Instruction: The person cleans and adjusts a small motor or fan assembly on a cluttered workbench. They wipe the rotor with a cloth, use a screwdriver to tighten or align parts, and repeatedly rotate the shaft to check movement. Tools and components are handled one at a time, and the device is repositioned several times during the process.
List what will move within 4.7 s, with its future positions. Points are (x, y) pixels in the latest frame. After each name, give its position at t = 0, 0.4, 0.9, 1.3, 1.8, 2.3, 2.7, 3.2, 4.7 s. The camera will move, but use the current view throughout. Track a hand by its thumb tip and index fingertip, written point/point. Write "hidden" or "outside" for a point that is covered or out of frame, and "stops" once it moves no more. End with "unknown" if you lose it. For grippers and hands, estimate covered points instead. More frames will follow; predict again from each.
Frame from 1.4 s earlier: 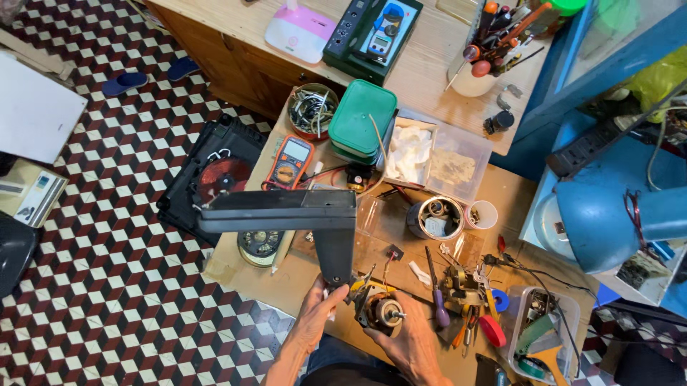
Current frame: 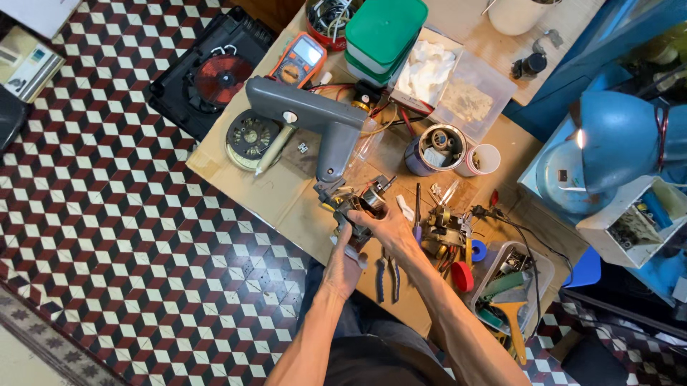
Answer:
grey fan base with motor housing: (335, 150) (336, 160) (339, 164) (342, 169) (339, 175) (337, 176) (336, 178) (338, 177) (338, 165)
metal rotor with shaft: (371, 199) (374, 207) (375, 213) (367, 230) (358, 238) (357, 237) (355, 243) (357, 243) (450, 226)
small white cloth: (355, 255) (354, 261) (372, 257) (372, 261) (366, 265) (363, 265) (364, 266) (363, 266) (356, 257)
left hand: (347, 229)/(355, 225) (348, 233)/(352, 231) (331, 230)/(361, 226) (330, 231)/(358, 229) (329, 238)/(356, 236) (328, 242)/(353, 240) (327, 244)/(353, 240) (325, 242)/(351, 235) (334, 221)/(357, 233)
right hand: (352, 215)/(362, 201) (382, 203)/(381, 205) (366, 226)/(375, 214) (365, 246)/(372, 219) (367, 251)/(357, 223) (358, 250)/(364, 227) (357, 251)/(351, 235) (365, 250)/(355, 233) (457, 230)/(451, 220)

